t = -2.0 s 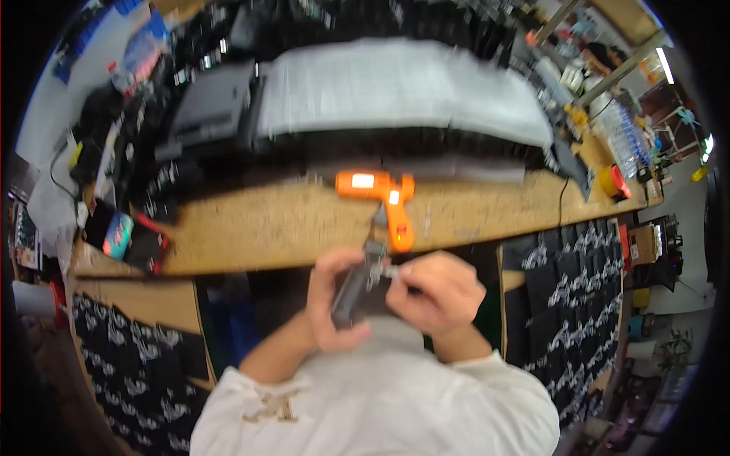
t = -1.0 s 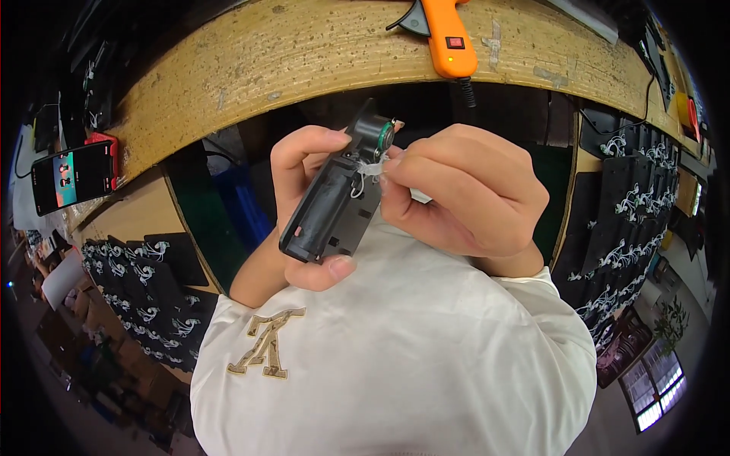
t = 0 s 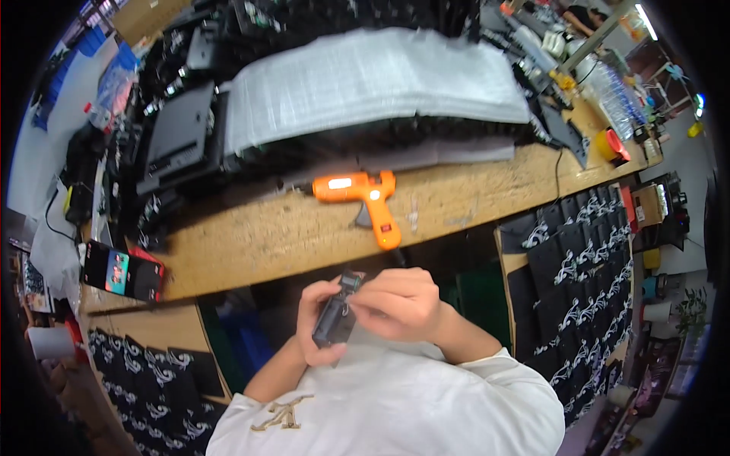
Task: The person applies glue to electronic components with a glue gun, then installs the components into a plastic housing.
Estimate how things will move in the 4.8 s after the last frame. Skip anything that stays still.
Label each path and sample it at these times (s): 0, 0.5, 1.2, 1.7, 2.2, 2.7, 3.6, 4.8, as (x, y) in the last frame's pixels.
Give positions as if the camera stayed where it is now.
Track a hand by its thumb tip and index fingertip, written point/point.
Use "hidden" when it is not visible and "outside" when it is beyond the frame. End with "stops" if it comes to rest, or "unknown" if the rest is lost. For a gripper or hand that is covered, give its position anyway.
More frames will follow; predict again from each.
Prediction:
black plastic housing panel with white wires: (336, 316) (359, 328) (385, 332) (336, 382) (341, 371) (354, 373) (354, 361) (356, 338)
left hand: (344, 349)/(336, 285) (355, 353)/(370, 291) (391, 362)/(377, 295) (346, 405)/(330, 346) (355, 397)/(336, 343) (363, 404)/(354, 348) (362, 393)/(355, 338) (375, 348)/(361, 325)
right hand: (360, 301)/(359, 297) (393, 329)/(396, 327) (415, 318)/(418, 310) (366, 363)/(364, 360) (358, 359)/(356, 351) (375, 356)/(371, 352) (376, 341)/(370, 340) (377, 323)/(371, 323)

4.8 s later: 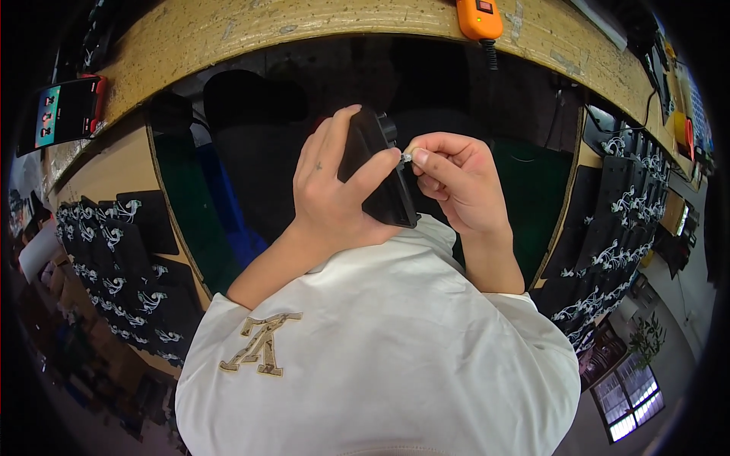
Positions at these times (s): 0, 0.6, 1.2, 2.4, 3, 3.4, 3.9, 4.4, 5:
black plastic housing panel with white wires: (376, 169) (330, 149) (264, 161) (367, 136) (364, 166) (340, 248) (339, 242) (335, 232) (351, 193)
left hand: (396, 193)/(394, 146) (353, 169)/(331, 107) (262, 180)/(251, 94) (339, 141)/(309, 68) (334, 152)/(310, 97) (345, 245)/(304, 211) (365, 236)/(306, 205) (350, 215)/(319, 182) (350, 191)/(346, 146)
right hand: (415, 152)/(405, 151) (508, 171)/(490, 170) (398, 92)/(386, 80) (411, 102)/(407, 66) (411, 142)/(405, 93) (395, 253)/(384, 196) (397, 252)/(387, 199) (389, 218)/(379, 169) (374, 180)/(382, 140)

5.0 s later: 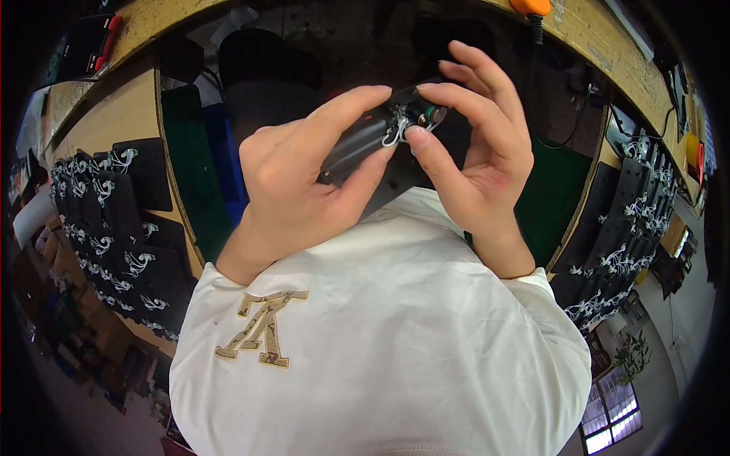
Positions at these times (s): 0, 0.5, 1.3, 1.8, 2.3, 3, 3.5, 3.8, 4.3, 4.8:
black plastic housing panel with white wires: (382, 146) (385, 134) (385, 145) (384, 142) (393, 142) (387, 129) (369, 124) (367, 115) (366, 115) (339, 126)
left hand: (379, 145)/(386, 91) (380, 136)/(388, 91) (386, 147)/(393, 103) (381, 145)/(388, 100) (387, 142)/(394, 98) (381, 135)/(384, 89) (369, 138)/(367, 94) (362, 127)/(358, 89) (358, 130)/(354, 91) (340, 122)/(336, 83)
right hand: (408, 136)/(425, 92) (404, 134)/(419, 114) (418, 139)/(420, 123) (413, 130)/(425, 113) (423, 125)/(426, 117) (413, 121)/(424, 94) (391, 108)/(390, 97) (385, 95)/(383, 87) (381, 92)/(381, 85) (418, 73)/(415, 85)

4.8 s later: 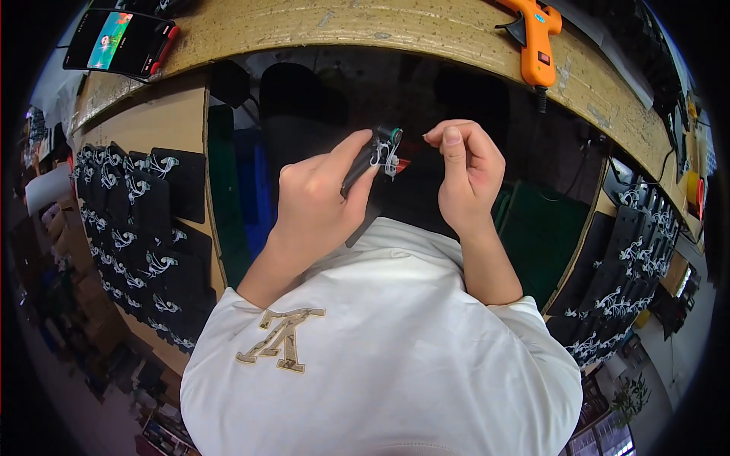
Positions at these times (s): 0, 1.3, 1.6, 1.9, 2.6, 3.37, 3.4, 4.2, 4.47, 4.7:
black plastic housing panel with white wires: (370, 171) (345, 133) (348, 130) (351, 134) (362, 145) (378, 166) (378, 165) (413, 48) (358, 16) (361, 24)
left hand: (370, 167)/(371, 133) (343, 132)/(335, 100) (350, 131)/(343, 99) (355, 137)/(349, 105) (377, 151)/(372, 110) (390, 169)/(393, 133) (389, 172)/(393, 136) (404, 28)/outside outside (355, 3)/outside
right hand: (439, 131)/(436, 140) (397, 121)/(404, 121) (407, 109)/(405, 105) (412, 112)/(407, 101) (392, 139)/(381, 112) (407, 143)/(399, 136) (405, 145)/(398, 141) (434, 39)/outside outside (378, 3)/outside

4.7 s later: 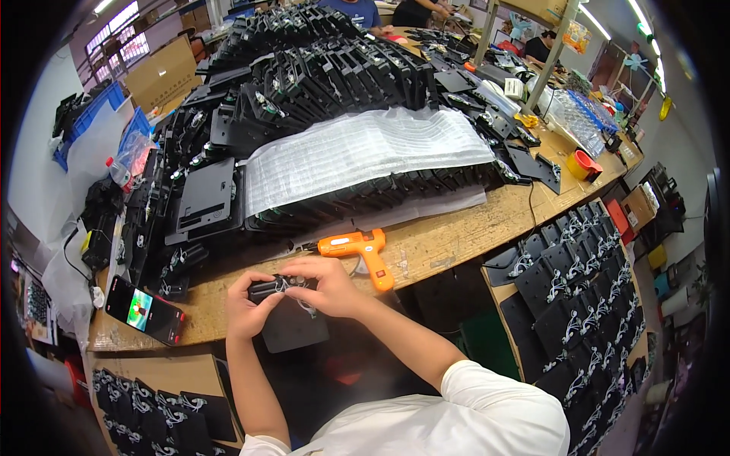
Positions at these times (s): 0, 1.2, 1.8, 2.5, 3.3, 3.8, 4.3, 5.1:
black plastic housing panel with white wires: (289, 308) (292, 315) (293, 314) (293, 315) (293, 316) (296, 320) (298, 313) (305, 351)
left hand: (280, 295)/(271, 283) (287, 299)/(277, 286) (289, 296)/(283, 283) (287, 298)/(278, 285) (290, 300)/(280, 286) (296, 307)/(290, 291) (294, 303)/(286, 284) (314, 357)/(299, 343)
right hand: (291, 292)/(283, 272) (294, 292)/(289, 277) (299, 296)/(293, 279) (294, 290)/(290, 279) (302, 300)/(302, 291) (305, 307)/(302, 299) (300, 298)/(292, 291) (304, 366)/(306, 353)

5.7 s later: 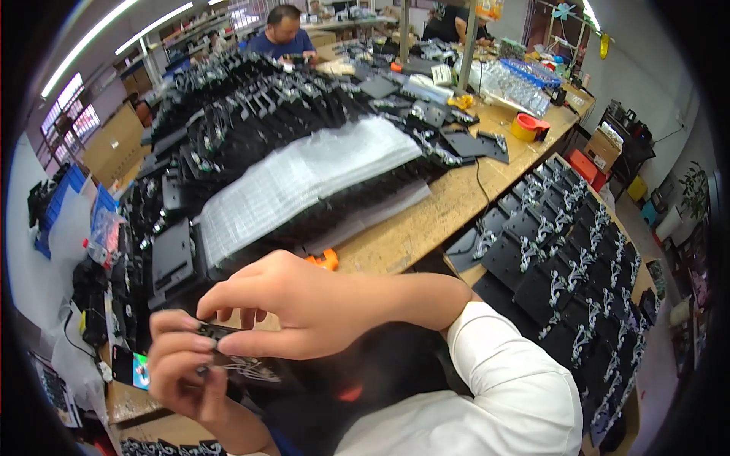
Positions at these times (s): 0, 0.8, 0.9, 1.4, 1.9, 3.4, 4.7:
black plastic housing panel with white wires: (240, 359) (235, 243) (228, 224) (207, 171) (188, 169) (205, 159) (212, 153)
left hand: (232, 368)/(207, 355) (243, 267)/(235, 238) (231, 252)/(227, 223) (211, 182)/(158, 138) (179, 167)/(149, 149) (193, 165)/(174, 146) (202, 161)/(182, 143)
right hand: (234, 350)/(208, 313) (235, 242)/(229, 243) (236, 214)/(228, 216) (248, 153)/(242, 142) (241, 142)/(234, 127) (239, 152)/(245, 156) (245, 143)/(250, 141)

